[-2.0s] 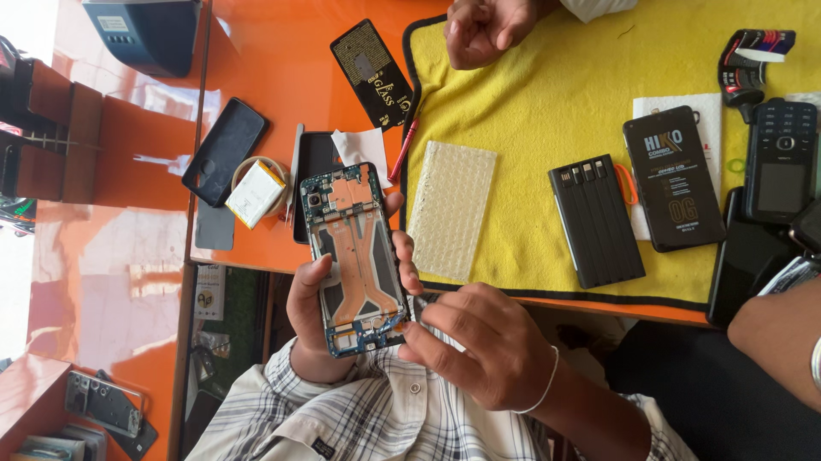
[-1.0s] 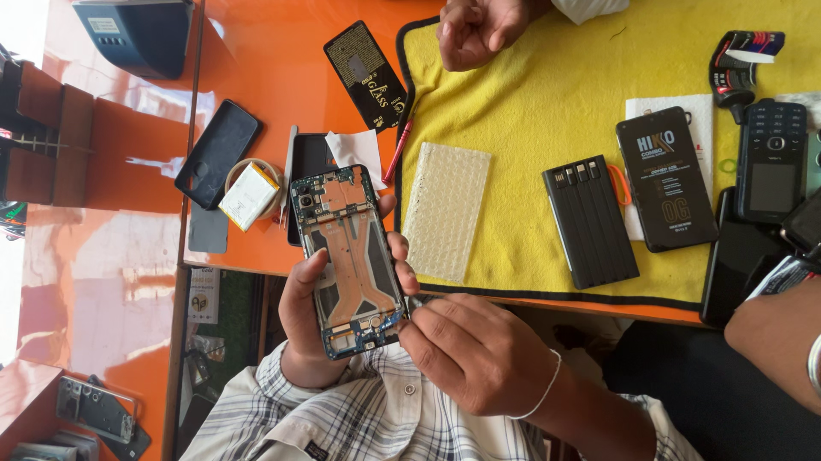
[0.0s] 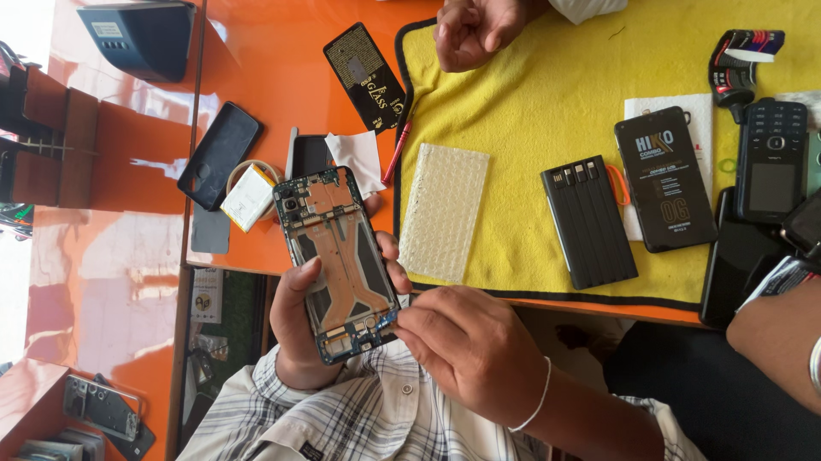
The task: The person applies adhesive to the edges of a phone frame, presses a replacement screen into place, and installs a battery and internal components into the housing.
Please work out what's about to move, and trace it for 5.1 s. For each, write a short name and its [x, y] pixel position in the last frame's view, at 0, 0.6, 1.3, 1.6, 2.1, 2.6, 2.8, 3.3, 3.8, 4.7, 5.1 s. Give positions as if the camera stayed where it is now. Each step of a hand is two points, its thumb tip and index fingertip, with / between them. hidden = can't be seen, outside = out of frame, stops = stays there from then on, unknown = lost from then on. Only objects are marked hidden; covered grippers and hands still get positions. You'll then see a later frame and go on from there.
opened phone frame with copper flex cables: [336, 265] [339, 263] [341, 263] [343, 265] [341, 264] [334, 263] [333, 257] [358, 261] [366, 272] [360, 273] [339, 252]
left hand: [312, 262]/[370, 202] [306, 250]/[376, 202] [306, 249]/[375, 203] [309, 249]/[380, 202] [307, 249]/[380, 202] [306, 259]/[373, 199] [306, 254]/[372, 195] [332, 232]/[423, 218] [345, 241]/[440, 238] [338, 247]/[432, 232] [308, 253]/[390, 190]
right hand: [402, 338]/[404, 320] [396, 328]/[402, 319] [398, 344]/[400, 322] [401, 344]/[397, 322] [399, 343]/[399, 324] [407, 340]/[400, 319] [416, 325]/[404, 310] [387, 362]/[390, 330] [378, 349]/[374, 347] [388, 357]/[374, 364] [418, 340]/[414, 329]

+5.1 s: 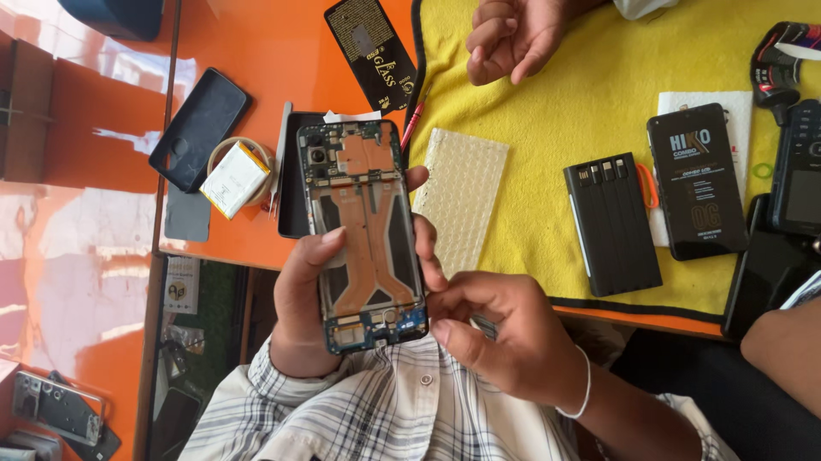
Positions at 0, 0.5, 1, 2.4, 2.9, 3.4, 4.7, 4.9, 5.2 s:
opened phone frame with copper flex cables: [362, 236] [371, 226] [369, 205] [383, 210] [397, 200] [404, 198] [395, 249] [390, 244] [387, 245]
left hand: [336, 234]/[419, 172] [351, 225]/[423, 165] [343, 201]/[429, 150] [354, 219]/[447, 176] [371, 205]/[461, 161] [372, 206]/[467, 157] [365, 216]/[473, 215] [362, 213]/[466, 211] [360, 215]/[465, 208]
right hand: [442, 333]/[433, 322] [437, 315]/[438, 316] [427, 296]/[421, 299] [423, 307]/[420, 310] [441, 291]/[439, 292] [445, 289]/[441, 292] [407, 340]/[394, 341] [416, 328]/[398, 343] [422, 340]/[403, 346]

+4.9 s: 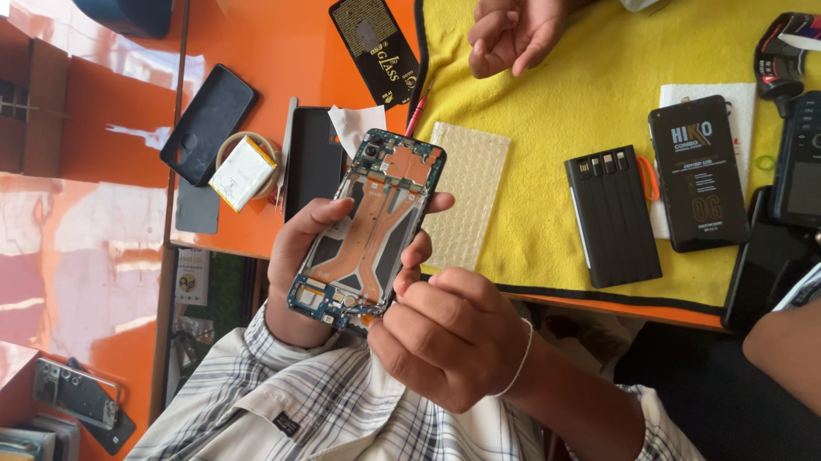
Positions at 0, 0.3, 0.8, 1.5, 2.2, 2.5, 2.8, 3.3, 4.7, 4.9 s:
opened phone frame with copper flex cables: [368, 230] [365, 231] [366, 233] [384, 232] [387, 243] [389, 235] [393, 229] [308, 217] [322, 225] [334, 220]
left hand: [341, 200]/[445, 200] [337, 201]/[444, 198] [338, 206]/[446, 202] [383, 190]/[408, 222] [382, 189]/[400, 235] [385, 186]/[409, 229] [390, 182]/[414, 219] [257, 217]/[376, 163] [263, 233]/[384, 161] [283, 217]/[388, 168]
right hand: [392, 313]/[373, 327] [398, 326]/[379, 331] [393, 335]/[376, 338] [361, 309]/[358, 276] [368, 327]/[358, 297] [359, 330]/[349, 295] [361, 315]/[353, 289] [370, 343]/[383, 314] [389, 330]/[410, 338] [397, 321]/[422, 337]

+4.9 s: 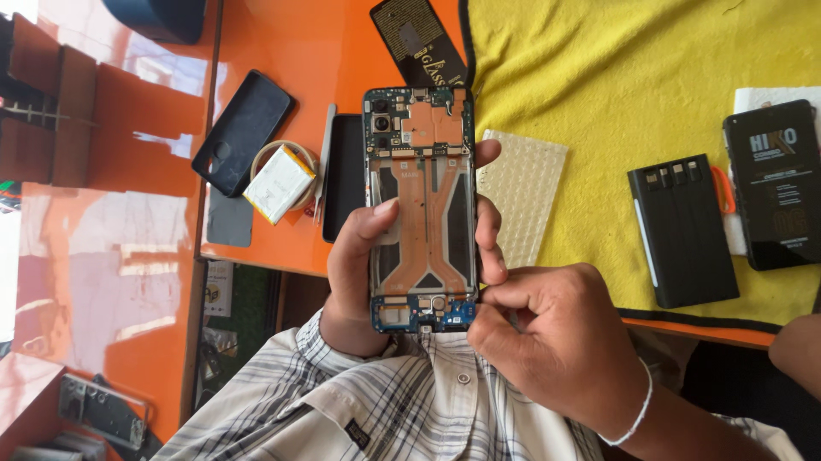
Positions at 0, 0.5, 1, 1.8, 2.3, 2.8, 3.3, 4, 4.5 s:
opened phone frame with copper flex cables: [421, 211] [423, 212] [459, 234] [462, 234] [440, 218] [459, 237] [473, 249] [453, 234] [461, 234]
left hand: [388, 203]/[481, 158] [399, 172]/[507, 162] [437, 192]/[550, 203] [436, 195]/[550, 201] [411, 196]/[516, 171] [436, 190]/[540, 200] [451, 200]/[556, 207] [429, 200]/[545, 195] [445, 214]/[531, 190]
right hand: [476, 316]/[501, 333] [502, 298]/[497, 305] [469, 330]/[455, 317] [478, 332]/[471, 339] [491, 357]/[517, 339] [489, 341]/[488, 327] [478, 355]/[471, 351] [492, 348]/[492, 353] [485, 350]/[495, 321]

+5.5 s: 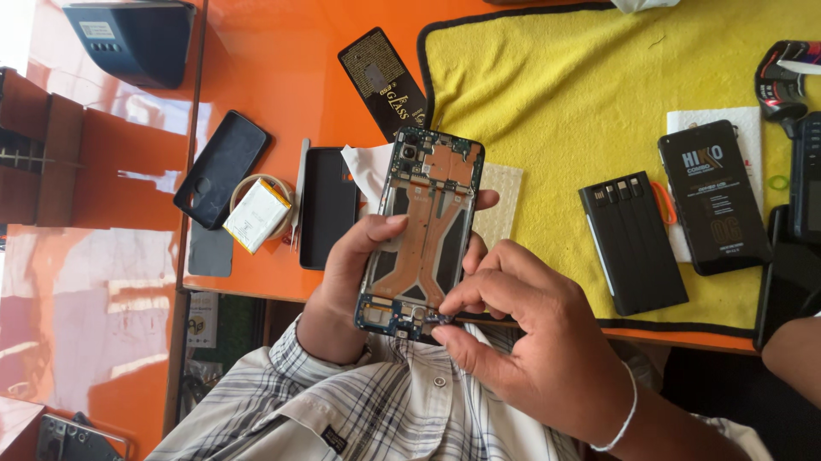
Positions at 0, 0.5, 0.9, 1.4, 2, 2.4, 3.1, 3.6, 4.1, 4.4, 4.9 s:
opened phone frame with copper flex cables: [421, 234] [428, 252] [433, 263] [502, 246] [468, 224] [468, 233] [486, 229] stops
bubble wrap sleeve: [499, 218] [499, 218] [499, 218] [499, 218] [499, 218] [462, 229] [482, 227] [473, 229] stops
left hand: [399, 216]/[489, 196] [398, 262]/[490, 213] [415, 274]/[489, 210] [441, 243]/[506, 221] [433, 276]/[424, 238] [482, 332]/[484, 290] [475, 300]/[471, 248] [481, 300]/[471, 249] [473, 291]/[467, 248] [386, 262]/[375, 242] [262, 232]/[248, 212]
right hand: [443, 337]/[452, 310] [478, 331]/[495, 323] [447, 301]/[471, 282] [532, 257]/[526, 254] [481, 227]/[498, 233] [487, 229]/[510, 216] [500, 221]/[511, 218] [615, 225]/[627, 223] [691, 203]/[681, 196] [579, 222]/[595, 211] [482, 253]/[498, 244]

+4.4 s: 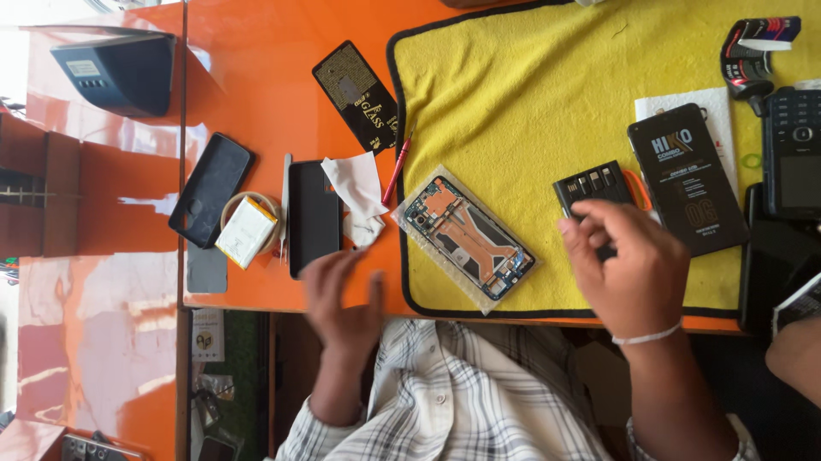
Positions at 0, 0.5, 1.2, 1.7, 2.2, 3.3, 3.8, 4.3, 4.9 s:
white phone battery with yellow edge: [246, 232] [249, 227] [430, 296] [516, 239] [459, 232] [467, 234] [464, 243] stops
left hand: [373, 272]/[360, 254] [247, 250]/[230, 231] [416, 339]/[430, 317] [454, 292]/[455, 255] [456, 290]/[453, 262] [456, 299]/[455, 267] [458, 302]/[449, 272] [460, 296]/[444, 258] [464, 297]/[441, 252]
right hand: [565, 219]/[580, 206] [465, 261]/[481, 249] [401, 337]/[438, 257] [538, 238]/[514, 209] [463, 258]/[457, 227] [470, 262]/[462, 227] [459, 271]/[455, 222] [459, 273]/[460, 233] [467, 268]/[459, 233]

